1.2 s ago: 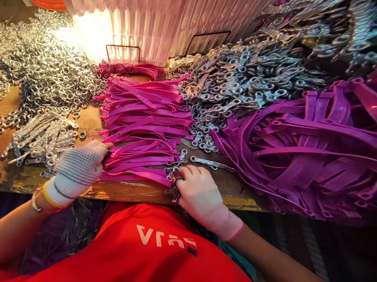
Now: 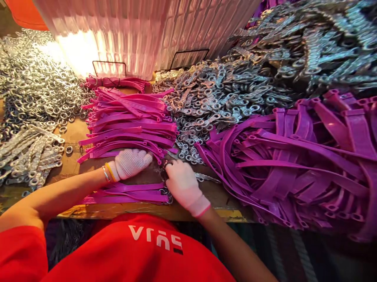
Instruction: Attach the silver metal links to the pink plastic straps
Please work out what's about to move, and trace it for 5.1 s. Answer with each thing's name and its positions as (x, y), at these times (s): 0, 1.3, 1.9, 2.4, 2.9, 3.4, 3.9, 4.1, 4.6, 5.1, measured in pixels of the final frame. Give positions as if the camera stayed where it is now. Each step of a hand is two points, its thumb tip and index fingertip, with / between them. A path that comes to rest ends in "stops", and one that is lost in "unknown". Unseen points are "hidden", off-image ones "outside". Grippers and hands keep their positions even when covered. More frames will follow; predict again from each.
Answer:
pink plastic strap: hidden hidden hidden hidden (112, 165) (106, 182) (115, 204) (120, 195) (130, 220) (126, 217)
silver metal link: hidden (140, 177) (143, 187) hidden hidden hidden hidden hidden hidden (160, 185)
left hand: (144, 156)/(147, 156) (148, 174)/(145, 181) (151, 182)/(144, 192) (132, 135)/(140, 126) (143, 188)/(146, 185) (139, 197)/(141, 200) (109, 195)/(123, 185) (100, 158)/(104, 154) (136, 164)/(139, 170) (151, 184)/(146, 191)
right hand: (173, 173)/(170, 171) (155, 172)/(151, 160) (155, 191)/(157, 194) (163, 171)/(159, 174) (167, 180)/(157, 169) (162, 197)/(147, 187) (163, 197)/(149, 188) (159, 193)/(144, 186) (162, 186)/(149, 181) (169, 192)/(163, 193)

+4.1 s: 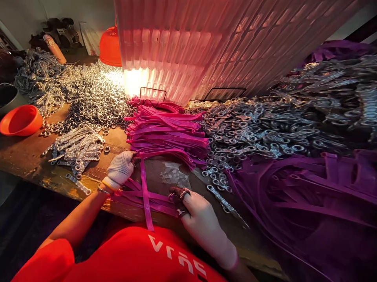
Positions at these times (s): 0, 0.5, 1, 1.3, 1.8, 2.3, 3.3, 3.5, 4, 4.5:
pink plastic strap: (145, 196) (167, 210) (157, 211) (144, 212) (158, 203) (171, 195) (176, 199) (176, 199) hidden hidden
silver metal link: hidden hidden (196, 191) (194, 192) (191, 197) (210, 207) (197, 202) (197, 202) hidden hidden
silver metal link: hidden hidden hidden hidden hidden hidden hidden (212, 173) (181, 194) (178, 192)
left hand: (133, 158)/(136, 156) (175, 168)/(173, 175) (182, 191)/(174, 197) (177, 196)/(175, 199) (170, 197)/(171, 204) (147, 181)/(150, 186) (179, 184)/(175, 184) (177, 182)/(171, 189) (184, 192)/(178, 199) (177, 188)/(172, 193)
right hand: (185, 204)/(171, 193) (192, 197)/(179, 188) (197, 206)/(190, 205) (195, 204)/(189, 201) (192, 207)/(188, 204) (205, 210)/(206, 208) (217, 177)/(214, 176) (218, 181)/(208, 173) (193, 202)/(187, 204) (185, 199)/(182, 199)

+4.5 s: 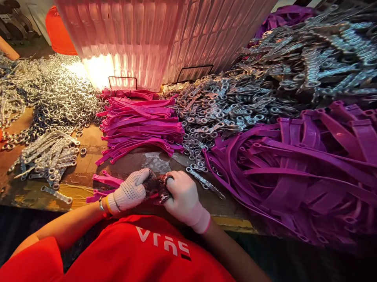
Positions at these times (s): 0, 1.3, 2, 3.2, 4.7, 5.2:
pink plastic strap: hidden (132, 180) (141, 201) (135, 190) hidden hidden
silver metal link: (160, 182) hidden (152, 178) (174, 188) hidden hidden
silver metal link: hidden hidden hidden hidden (153, 184) (145, 172)
left hand: (155, 180)/(151, 187) (130, 155)/(134, 155) (147, 183)/(142, 190) (113, 173)/(116, 164) (156, 188)/(153, 187) (146, 162)/(149, 161)

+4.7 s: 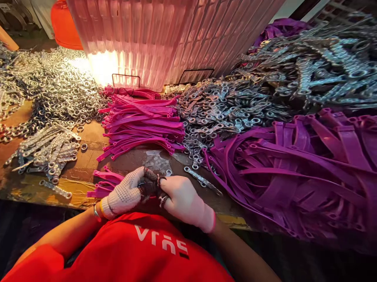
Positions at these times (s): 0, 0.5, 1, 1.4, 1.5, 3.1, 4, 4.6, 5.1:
pink plastic strap: hidden hidden (146, 158) (151, 171) (151, 177) (173, 181) (154, 186) hidden hidden
silver metal link: (154, 180) (147, 168) (141, 175) (135, 181) (133, 183) (222, 190) (174, 184) hidden hidden
silver metal link: hidden hidden hidden hidden hidden hidden (178, 160) (158, 174) (153, 186)
left hand: (158, 183)/(155, 182) (149, 158)/(151, 158) (134, 152)/(137, 158) (132, 154)/(139, 153) (139, 157)/(145, 160) (120, 176)/(135, 163) (151, 171)/(153, 175) (157, 176)/(156, 179) (146, 188)/(147, 189)
right hand: (161, 192)/(162, 195) (159, 170)/(156, 169) (163, 171)/(157, 170) (170, 178)/(156, 171) (169, 177)/(155, 168) (210, 195)/(206, 193) (186, 168)/(174, 156) (160, 175)/(159, 166) (162, 194)/(160, 193)

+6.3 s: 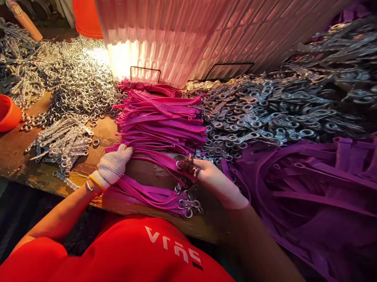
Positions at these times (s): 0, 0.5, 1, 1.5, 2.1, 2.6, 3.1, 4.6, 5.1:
pink plastic strap: (150, 156) (167, 168) (165, 180) (164, 195) (155, 203) (151, 194) (147, 186) hidden hidden
pink plastic strap: hidden (143, 155) (136, 159) (141, 169) stops
silver metal link: hidden hidden hidden (170, 187) (171, 188) (169, 193) (188, 199) hidden hidden
silver metal link: hidden hidden hidden hidden hidden hidden hidden (182, 196) (211, 182)
left hand: (121, 158)/(130, 149) (153, 169)/(162, 167) (189, 170)/(191, 172) (175, 189)/(164, 198) (165, 194)/(167, 199) (155, 199)/(163, 202) (132, 178)/(132, 179) (180, 189)/(176, 198) (178, 180)/(181, 179)
right hand: (179, 165)/(176, 169) (205, 163)/(197, 159) (210, 189)/(200, 177) (181, 201)/(178, 205) (185, 201)/(173, 187) (176, 204)/(177, 205) (210, 191)/(206, 187) (185, 206)/(178, 201) (216, 191)/(208, 181)

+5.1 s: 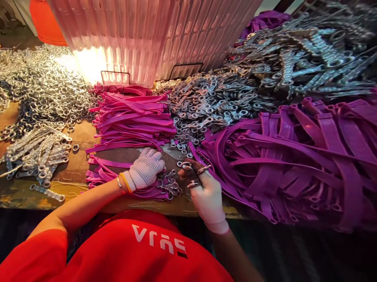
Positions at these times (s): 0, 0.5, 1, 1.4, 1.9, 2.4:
pink plastic strap: (119, 164) (119, 164) (119, 164) (119, 164) (119, 164) (143, 168)
silver metal link: (183, 164) (154, 167) (152, 176) (150, 178) (151, 180) hidden
left hand: (158, 170)/(161, 169) (154, 164)/(148, 171) (145, 184)/(150, 187) (146, 179)/(146, 184) (137, 186)/(139, 190) (131, 170)/(133, 170)
right hand: (187, 171)/(181, 165) (163, 180)/(156, 175) (159, 180)/(159, 186) (161, 183)/(154, 178) (157, 187)/(159, 186) (159, 182)/(157, 180)

